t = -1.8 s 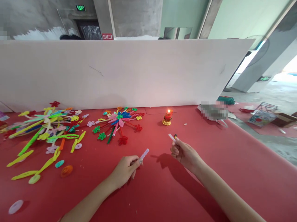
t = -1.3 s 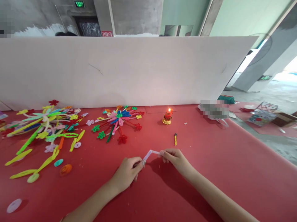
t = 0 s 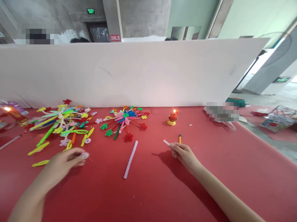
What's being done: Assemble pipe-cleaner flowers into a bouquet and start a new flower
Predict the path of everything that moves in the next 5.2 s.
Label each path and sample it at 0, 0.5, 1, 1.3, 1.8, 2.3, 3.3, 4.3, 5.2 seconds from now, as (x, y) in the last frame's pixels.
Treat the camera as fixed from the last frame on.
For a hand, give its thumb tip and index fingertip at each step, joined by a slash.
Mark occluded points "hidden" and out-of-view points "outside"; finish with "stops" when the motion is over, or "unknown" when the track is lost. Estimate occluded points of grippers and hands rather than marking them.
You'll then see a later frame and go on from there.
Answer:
translucent glue stick: (168, 144) (176, 136) (180, 114) (178, 114) (178, 114) (179, 113) (161, 153) stops
lilac pipe-cleaner coil: (85, 156) (155, 155) (154, 152) (153, 152) (154, 152) stops
left hand: (97, 154)/(95, 155) (157, 155)/(157, 157) (155, 154)/(157, 153) (156, 155)/(155, 155) (156, 154)/(155, 155) (156, 155)/(155, 154) stops
right hand: (171, 144)/(170, 150) (181, 137)/(180, 142) (182, 114)/(180, 119) (181, 114)/(178, 118) (180, 116)/(179, 118) (181, 115)/(180, 117) (165, 151)/(167, 158) (165, 152)/(164, 156) (167, 153)/(163, 154)

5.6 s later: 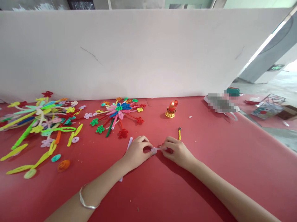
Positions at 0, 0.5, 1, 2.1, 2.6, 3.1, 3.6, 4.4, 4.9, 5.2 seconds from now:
translucent glue stick: (161, 149) (159, 149) (159, 149) (165, 138) (164, 139) (165, 139) (164, 140) (164, 137) stops
lilac pipe-cleaner stem: (129, 146) (129, 146) (129, 146) (125, 158) (144, 149) (147, 149) (148, 148) hidden hidden hidden
lilac pipe-cleaner coil: (154, 150) (154, 150) (154, 151) (151, 145) stops
left hand: (156, 150)/(153, 151) (156, 150)/(153, 151) (155, 150)/(153, 151) (128, 145)/(126, 148) (140, 152)/(143, 152) (142, 153)/(147, 148) (143, 154)/(149, 149) (147, 154)/(147, 156) stops
right hand: (165, 149)/(163, 153) (164, 149)/(166, 158) (168, 149)/(170, 158) (171, 137)/(169, 142) (170, 138)/(168, 143) (170, 138)/(167, 142) (168, 140)/(166, 143) (168, 137)/(169, 145) (166, 138)/(167, 143) (167, 139)/(168, 142)

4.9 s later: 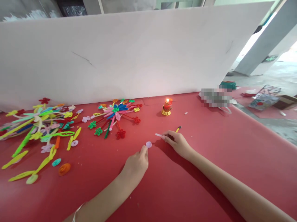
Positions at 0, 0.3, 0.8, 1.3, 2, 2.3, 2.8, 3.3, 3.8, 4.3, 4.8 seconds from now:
translucent glue stick: (160, 136) (160, 135) (162, 134) (165, 131) (167, 134) (184, 123) (228, 105) (221, 107) (183, 118) (181, 120) (180, 120)
lilac pipe-cleaner stem: hidden hidden (132, 182) (135, 173) (137, 172) (137, 171) (140, 162) (135, 154) (139, 150) (128, 157) (127, 158)
lilac pipe-cleaner coil: (148, 144) (149, 145) (149, 145) (148, 145) (150, 144) (149, 145) (149, 144) (144, 133) (143, 141) (132, 141) (131, 144)
left hand: (144, 152)/(144, 155) (145, 154)/(145, 153) (145, 153)/(146, 152) (144, 151)/(146, 154) (144, 151)/(147, 152) (144, 152)/(147, 154) (146, 155)/(147, 148) (141, 144)/(145, 142) (143, 146)/(135, 158) (129, 136)/(122, 158) (129, 138)/(121, 160)
right hand: (162, 136)/(164, 140) (163, 136)/(165, 140) (164, 136)/(166, 138) (167, 131)/(167, 140) (168, 129)/(168, 131) (181, 120)/(183, 125) (231, 108)/(229, 113) (226, 106)/(216, 110) (184, 117)/(181, 122) (181, 119)/(179, 123) (180, 119)/(179, 123)

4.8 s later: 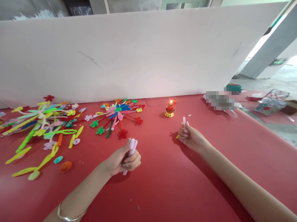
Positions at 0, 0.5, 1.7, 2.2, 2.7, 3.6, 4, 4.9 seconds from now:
lilac pipe-cleaner stem: (129, 158) (132, 159) (141, 154) (131, 151) (143, 148) (131, 152) (136, 148) (139, 166)
lilac pipe-cleaner coil: (133, 144) (139, 144) (144, 153) (147, 150) (148, 145) (149, 147) (143, 142) (138, 141)
left hand: (131, 138)/(123, 161) (138, 143)/(134, 163) (145, 151)/(130, 160) (145, 150)/(139, 154) (140, 147)/(144, 144) (136, 148)/(141, 150) (135, 146)/(136, 145) (134, 143)/(131, 148)

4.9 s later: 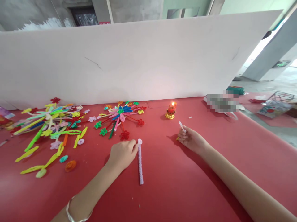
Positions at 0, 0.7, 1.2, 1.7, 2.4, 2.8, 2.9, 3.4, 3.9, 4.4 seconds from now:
translucent glue stick: (181, 126) (183, 127) (182, 127) (189, 118) (177, 108) stops
lilac pipe-cleaner stem: (141, 164) (149, 162) stops
yellow pipe-cleaner leaf: (77, 141) (77, 141) (75, 145) (77, 129) (142, 159) (138, 153) stops
left hand: (136, 144)/(133, 148) (82, 137)/(79, 136) (80, 140)/(77, 144) (87, 125)/(84, 120) (147, 158)/(143, 155) (141, 149)/(137, 149) stops
right hand: (182, 126)/(185, 130) (183, 126)/(186, 132) (183, 125)/(184, 130) (191, 121)/(189, 119) (182, 110)/(182, 112) (181, 112)/(182, 113) (180, 112)/(182, 114) (179, 113)/(182, 114) stops

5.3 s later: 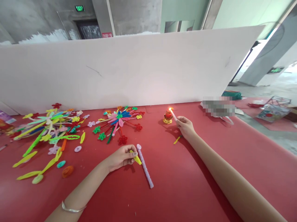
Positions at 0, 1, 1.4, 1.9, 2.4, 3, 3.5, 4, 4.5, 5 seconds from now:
left hand: (138, 154)/(135, 155) (138, 154)/(135, 155) (138, 154)/(135, 155) (138, 154)/(135, 155) (138, 154)/(135, 155) (138, 155)/(135, 155) (138, 155)/(135, 156) (139, 156)/(134, 156) (139, 156)/(133, 156) (139, 160)/(132, 157)

